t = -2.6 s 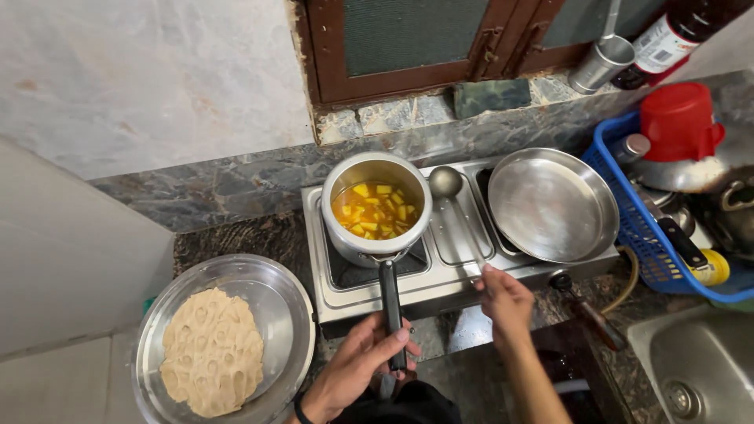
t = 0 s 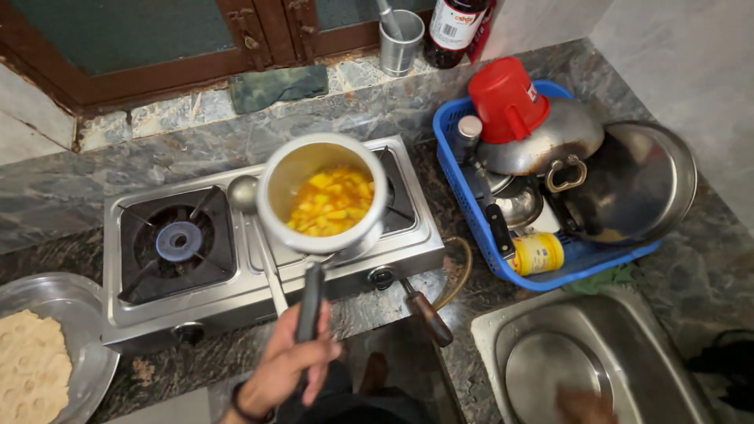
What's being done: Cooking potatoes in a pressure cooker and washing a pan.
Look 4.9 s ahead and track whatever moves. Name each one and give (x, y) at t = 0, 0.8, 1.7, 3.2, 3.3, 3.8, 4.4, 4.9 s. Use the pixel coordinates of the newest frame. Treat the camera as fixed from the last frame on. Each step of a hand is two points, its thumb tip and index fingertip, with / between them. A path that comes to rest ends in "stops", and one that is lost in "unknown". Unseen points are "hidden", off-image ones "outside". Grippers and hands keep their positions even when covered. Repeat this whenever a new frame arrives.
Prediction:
steel pressure cooker pot: (322, 197) (367, 165) (359, 183) (353, 177) stops
pressure cooker lid: (509, 200) (516, 201) (369, 152) (355, 150) (356, 149) (352, 144) (352, 150) (354, 144)
left hand: (333, 349)/(319, 328) (366, 286)/(358, 271) (336, 247)/(332, 247) (367, 222)/(397, 227) (370, 230)/(401, 239) (374, 250)/(412, 256) (384, 271)/(399, 246) (400, 317)/(382, 273)

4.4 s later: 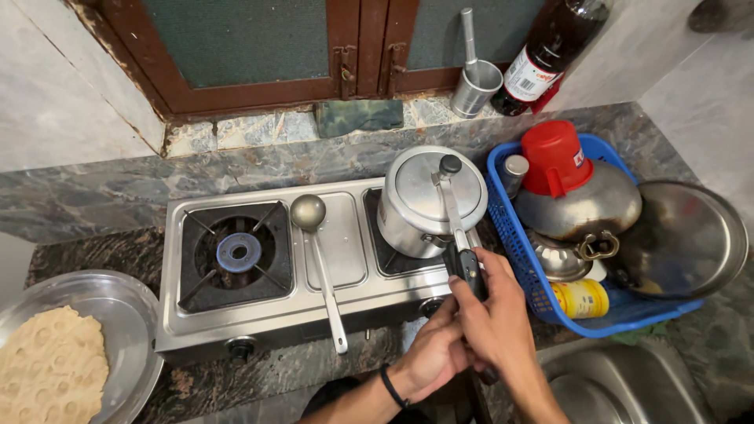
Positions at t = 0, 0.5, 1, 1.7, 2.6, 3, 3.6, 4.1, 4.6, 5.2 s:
steel pressure cooker pot: (426, 212) (429, 209) (427, 215) (431, 208) (431, 207) (442, 195) (497, 211) (489, 203) (457, 203) (436, 196)
pressure cooker lid: (437, 187) (439, 182) (437, 188) (441, 184) (437, 184) (456, 168) (511, 188) (502, 179) (463, 178) (442, 172)
gas lighter with red grip: (368, 333) (368, 333) (368, 333) hidden (418, 329) (411, 295) (418, 250) (424, 252) (427, 359) (344, 354)
left hand: (468, 312)/(481, 289) (491, 364)/(467, 315) (487, 355)/(463, 337) (363, 360)/(367, 323) (423, 382)/(422, 346) (418, 339)/(415, 308) (423, 285)/(424, 266) (424, 288)/(434, 272) (390, 419)/(418, 409) (330, 392)/(348, 367)
right hand: (458, 278)/(471, 248) (443, 269)/(455, 290) (453, 271)/(468, 297) (488, 307)/(472, 313) (497, 274)/(479, 290) (488, 275)/(471, 264) (546, 308)/(524, 288) (541, 296)/(516, 278) (503, 286)/(484, 269) (486, 285)/(466, 265)

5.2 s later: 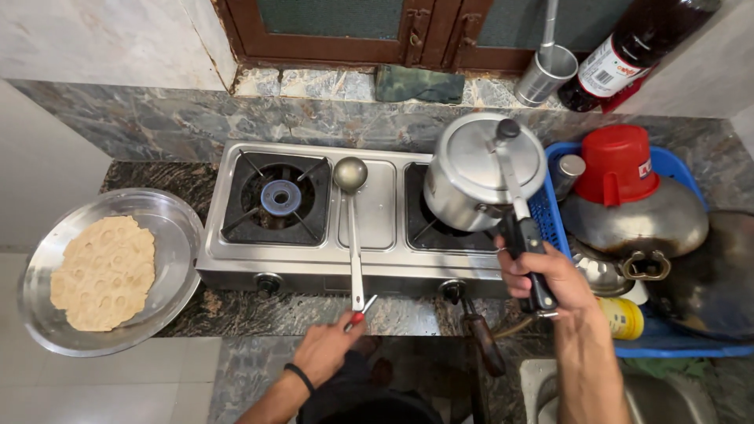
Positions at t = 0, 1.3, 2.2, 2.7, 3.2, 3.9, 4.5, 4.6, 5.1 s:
steel pressure cooker pot: (481, 180) (533, 179) (490, 187) (487, 184) (496, 187) stops
pressure cooker lid: (492, 157) (555, 155) (500, 164) (499, 166) (511, 158) stops
flat black pan with wooden handle: (482, 339) (482, 339) (482, 339) (482, 339) (482, 339) (462, 315) (450, 300) (437, 296) (454, 366)
black stove knob: (452, 290) (454, 292) (459, 294) (471, 279) stops
black stove knob: (267, 284) (267, 284) (267, 284) (267, 284) (273, 280) (294, 271) stops
left hand: (342, 342)/(363, 325) (459, 289)/(467, 317) (464, 294)/(469, 318) (416, 338)/(417, 348) (267, 278)/(293, 291) (249, 347)/(236, 333) (289, 356)/(311, 336) (322, 336)/(346, 318) (354, 329)/(376, 299)
right hand: (517, 268)/(499, 248) (574, 279)/(548, 254) (531, 273)/(508, 251) (526, 254)/(503, 244) (557, 288)/(578, 274) (388, 305)/(413, 301) (435, 360)/(454, 359) (425, 376)/(446, 369) outside

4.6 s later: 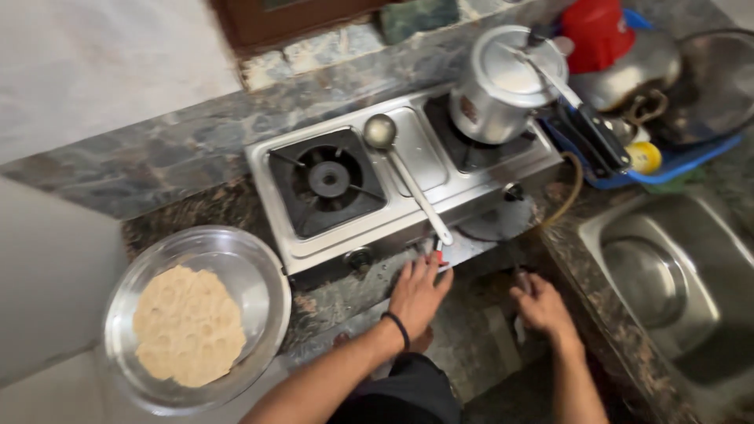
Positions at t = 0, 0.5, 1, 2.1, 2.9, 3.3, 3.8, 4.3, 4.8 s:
flat black pan with wooden handle: (497, 219) (533, 270) (733, 275) outside outside outside outside outside outside
left hand: (431, 297)/(445, 271) (451, 279)/(457, 243) outside outside/(748, 298) (725, 310)/(722, 299) (718, 281)/(716, 271) (727, 302)/(723, 290) (728, 295)/(725, 284) (729, 288)/(729, 276)
right hand: (516, 290)/(528, 276) (604, 392)/(608, 371) (696, 374)/(699, 367) outside (749, 229)/outside (741, 233)/(750, 218) (750, 218)/outside outside (749, 229)/outside

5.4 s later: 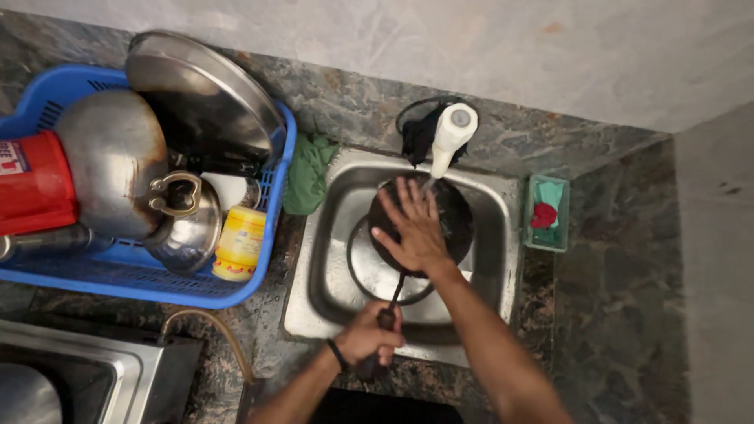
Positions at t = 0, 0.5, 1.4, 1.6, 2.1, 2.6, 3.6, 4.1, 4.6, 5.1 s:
flat black pan with wooden handle: (421, 224) (398, 217) (441, 253) (460, 254) (441, 258) (434, 247) (437, 226) (419, 253) (422, 241) (415, 246)
red scrubber: (543, 216) (545, 202) (464, 246) (439, 263) (468, 227) (430, 271) (548, 233) stops
left hand: (404, 343)/(396, 328) (386, 333)/(380, 323) (416, 373)/(408, 354) (423, 374)/(417, 354) (419, 376)/(410, 360) (413, 364)/(407, 346) (390, 342)/(386, 325) (384, 375)/(380, 355) (382, 364)/(381, 346) (394, 373)/(389, 356)
right hand: (375, 232)/(383, 192) (536, 218)/(532, 201) (466, 260)/(462, 239) (443, 269)/(435, 248) (454, 261)/(448, 248) (439, 281)/(428, 261) (501, 225)/(507, 207) (398, 243)/(439, 215) (370, 290)/(374, 246) (386, 226)/(410, 185)

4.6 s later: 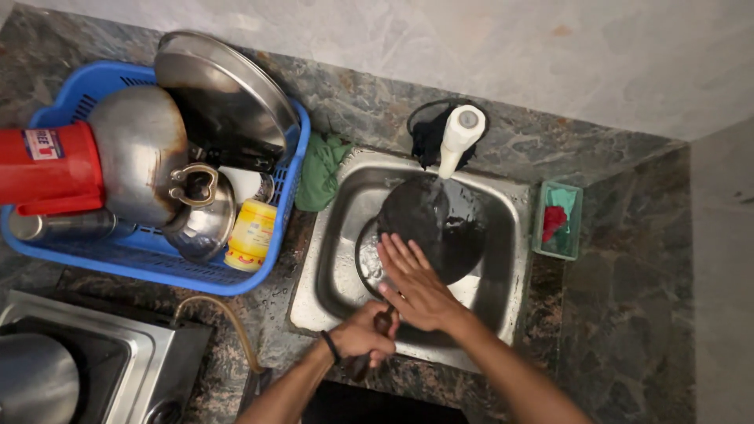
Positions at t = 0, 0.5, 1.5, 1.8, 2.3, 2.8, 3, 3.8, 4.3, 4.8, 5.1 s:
flat black pan with wooden handle: (431, 230) (424, 234) (441, 232) (404, 215) (414, 218) (440, 218) (442, 215) (425, 222) (431, 217) (448, 250) (429, 217)
left hand: (394, 352)/(392, 335) (406, 360)/(401, 344) (402, 351)/(400, 332) (381, 341)/(378, 327) (344, 295)/(339, 278) (376, 274)/(365, 276) (376, 278)/(372, 276) (372, 300)/(363, 283) (390, 330)/(386, 309) (403, 362)/(403, 340) (383, 333)/(382, 311)
right hand: (380, 279)/(383, 235) (394, 215)/(417, 174) (384, 209)/(412, 173) (398, 255)/(408, 213) (464, 214)/(446, 207) (486, 209)/(467, 208) (471, 199)/(501, 190) (457, 216)/(474, 203) (391, 253)/(396, 216) (425, 231)/(461, 201) (386, 272)/(395, 231)

